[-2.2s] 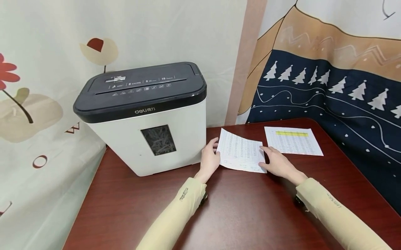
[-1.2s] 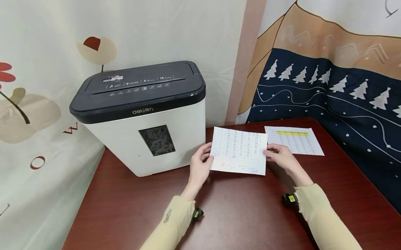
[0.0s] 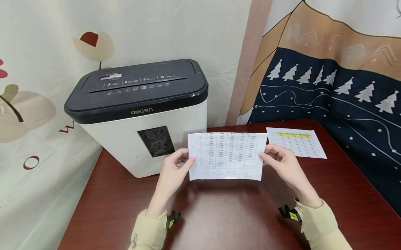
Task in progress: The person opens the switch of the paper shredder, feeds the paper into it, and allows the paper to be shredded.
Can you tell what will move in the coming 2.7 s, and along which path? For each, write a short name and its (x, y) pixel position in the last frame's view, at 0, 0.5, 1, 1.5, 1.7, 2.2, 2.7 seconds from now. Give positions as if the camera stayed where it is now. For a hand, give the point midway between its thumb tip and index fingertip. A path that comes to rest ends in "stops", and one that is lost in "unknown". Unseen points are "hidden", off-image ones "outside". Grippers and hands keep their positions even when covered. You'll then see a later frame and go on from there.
white paper with printed table: (226, 156) (224, 155) (208, 138) (175, 102) (163, 88) (138, 56) (138, 52)
left hand: (189, 157) (186, 156) (161, 149) (117, 117) (99, 104) (72, 70) (79, 63)
right hand: (254, 154) (255, 154) (243, 137) (230, 98) (222, 81) (199, 50) (185, 43)

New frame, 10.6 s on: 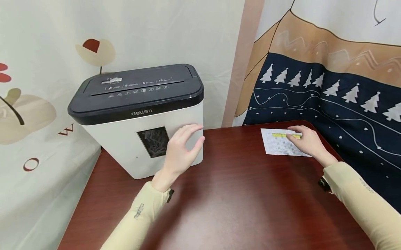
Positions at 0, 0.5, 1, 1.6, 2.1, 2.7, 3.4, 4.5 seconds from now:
paper with yellow-highlighted table: (283, 142) (287, 142) (280, 144) (256, 156) (255, 158) (256, 161) (254, 157) (248, 154)
left hand: (197, 132) (222, 146) (227, 153) (230, 158) (231, 159) (228, 164) (221, 153) (214, 149)
right hand: (283, 132) (293, 147) (289, 153) (266, 164) (267, 153) (270, 150) (271, 148) (268, 146)

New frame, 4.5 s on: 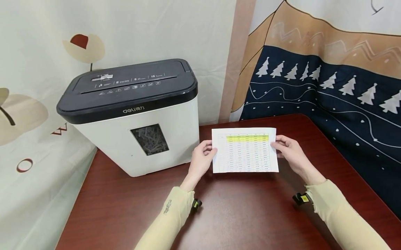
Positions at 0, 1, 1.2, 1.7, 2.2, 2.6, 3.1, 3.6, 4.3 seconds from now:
paper with yellow-highlighted table: (244, 150) (238, 146) (237, 146) (235, 142) (231, 138) (225, 132) (212, 124) (201, 116) (183, 100)
left hand: (211, 146) (202, 142) (201, 141) (197, 138) (192, 135) (183, 130) (166, 125) (153, 119) (129, 105)
right hand: (265, 142) (262, 138) (262, 138) (261, 134) (258, 130) (255, 124) (244, 116) (235, 106) (223, 89)

